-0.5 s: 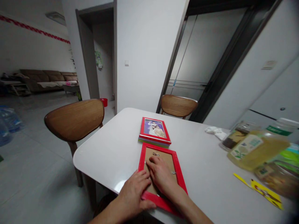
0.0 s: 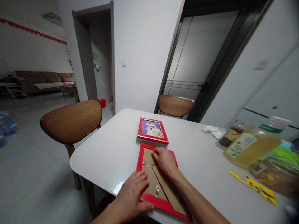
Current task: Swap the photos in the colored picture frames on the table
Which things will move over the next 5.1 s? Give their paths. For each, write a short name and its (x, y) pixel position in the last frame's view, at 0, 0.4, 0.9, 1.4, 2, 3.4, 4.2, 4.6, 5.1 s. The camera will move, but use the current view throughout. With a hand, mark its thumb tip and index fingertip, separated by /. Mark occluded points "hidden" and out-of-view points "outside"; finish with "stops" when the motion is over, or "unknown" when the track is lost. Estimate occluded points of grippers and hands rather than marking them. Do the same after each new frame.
red frame with red-dress wedding photo: (159, 179) (158, 177) (160, 180) (192, 171) (212, 167) (204, 170) stops
red picture frame: (152, 130) (152, 130) (152, 130) (152, 130) (152, 130) (162, 137) (150, 178) (147, 175) (149, 177)
purple wedding photo with cream paper back: (152, 129) (152, 129) (152, 129) (152, 129) (152, 129) (161, 136) hidden hidden hidden
left hand: (156, 212)/(150, 185) (151, 211)/(148, 193) (160, 218)/(158, 200) (196, 198)/(186, 185) (202, 180)/(193, 165) (157, 150)/(152, 137) (133, 176)/(131, 155) (129, 174)/(128, 157) (130, 175)/(129, 156)
right hand: (154, 153)/(153, 154) (156, 148)/(156, 150) (184, 169)/(180, 166) (187, 178)/(184, 172) (232, 175)/(227, 168) unknown

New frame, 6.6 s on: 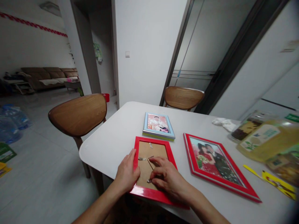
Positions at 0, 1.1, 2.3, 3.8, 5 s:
red picture frame: (155, 168) (159, 169) (166, 170) (167, 173) (167, 173)
brown backing board with stand: (154, 167) (158, 167) (118, 159) stops
purple wedding photo with cream paper back: hidden hidden (164, 165) (139, 160) (166, 167)
left hand: (137, 166)/(137, 149) (143, 164)/(140, 148) (131, 160)/(128, 146) (133, 184)/(143, 164) (163, 198)/(158, 169)
right hand: (155, 179)/(151, 179) (162, 170)/(160, 160) (181, 162)/(184, 149) unknown

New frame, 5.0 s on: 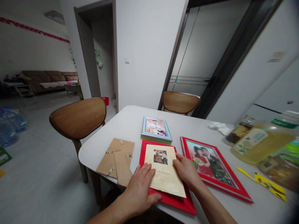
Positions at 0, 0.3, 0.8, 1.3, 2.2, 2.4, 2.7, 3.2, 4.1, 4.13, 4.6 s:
red picture frame: (164, 174) (164, 174) (164, 174) (164, 174) (161, 169) stops
brown backing board with stand: (117, 160) (117, 160) (116, 162) (138, 162) (161, 168) (160, 167) (160, 167) stops
left hand: (159, 199)/(155, 171) (161, 193)/(157, 172) (108, 183)/(112, 162) (132, 181)/(133, 161) (160, 204)/(156, 177) (159, 202)/(154, 180) (159, 203)/(154, 181) (159, 202)/(154, 185) (156, 201)/(151, 186) stops
right hand: (174, 161)/(168, 155) (172, 159)/(171, 159) (129, 172)/(130, 162) (150, 178)/(145, 164) (172, 172)/(170, 164) (172, 167)/(170, 163) (169, 168)/(167, 162) (150, 166)/(146, 164) (149, 152)/(148, 153) (151, 150)/(149, 151) (155, 146)/(155, 147)

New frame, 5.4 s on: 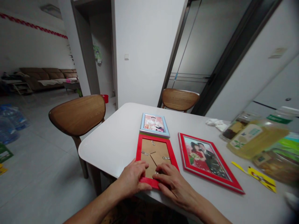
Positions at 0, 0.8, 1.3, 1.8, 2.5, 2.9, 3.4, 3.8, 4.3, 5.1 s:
red picture frame: (157, 161) (177, 156) (229, 152) (221, 155) (207, 156) stops
light blue picture frame: (155, 124) (155, 124) (155, 124) (155, 124) (158, 125) (155, 136) (152, 165) stops
brown backing board with stand: (156, 159) (167, 152) hidden hidden hidden hidden hidden hidden hidden hidden
purple wedding photo with cream paper back: hidden hidden (221, 150) (216, 154) (206, 155) stops
left hand: (154, 191)/(151, 169) (168, 183)/(162, 178) (191, 158)/(183, 139) (189, 162)/(185, 148) (153, 143)/(152, 135) (157, 137)/(151, 126) (137, 161)/(136, 146) (134, 160)/(133, 147) (137, 160)/(135, 146) (136, 161)/(135, 145)
right hand: (160, 184)/(153, 182) (179, 165)/(169, 159) (220, 157)/(221, 149) (225, 158)/(222, 153) unknown

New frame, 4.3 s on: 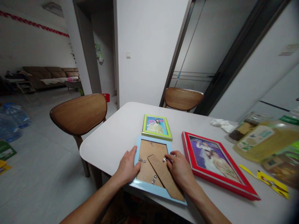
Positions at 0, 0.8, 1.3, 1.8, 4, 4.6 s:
brown backing board with stand: (156, 165) (154, 164) (154, 161) (155, 163) (114, 154) (114, 154)
pink wedding photo with cream paper back: hidden hidden hidden hidden (141, 151) (135, 159)
left hand: (139, 161)/(137, 146) (138, 162)/(137, 146) (138, 160)/(137, 146) (137, 161)/(136, 146) (143, 163)/(143, 143) (123, 168)/(122, 157)
right hand: (168, 159)/(164, 157) (149, 151)/(148, 145) (142, 157)/(141, 158) (154, 176)/(148, 169) unknown

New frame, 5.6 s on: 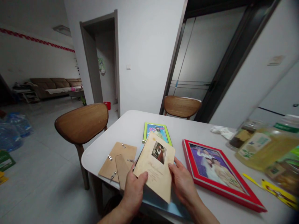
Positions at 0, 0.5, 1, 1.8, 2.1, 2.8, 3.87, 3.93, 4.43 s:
light blue picture frame: (164, 194) (164, 194) (164, 194) (164, 194) (164, 194) (159, 181) (158, 178) stops
pink wedding photo with cream paper back: (156, 165) (160, 175) (158, 175) (158, 178) (158, 179) (158, 179) (158, 174) (157, 175) (156, 173)
left hand: (145, 169)/(143, 157) (152, 202)/(152, 179) (128, 194)/(129, 169) (131, 204)/(141, 182) (142, 203)/(141, 177) outside/(147, 195) (149, 221)/(147, 193) (149, 222)/(147, 194) (146, 221)/(144, 194)
right hand: (167, 162)/(166, 153) (171, 165)/(170, 158) (167, 167)/(166, 162) (168, 174)/(166, 164) (169, 172)/(168, 162) (165, 160)/(166, 154) (165, 170)/(163, 167) (166, 171)/(163, 167) (171, 183)/(170, 185)

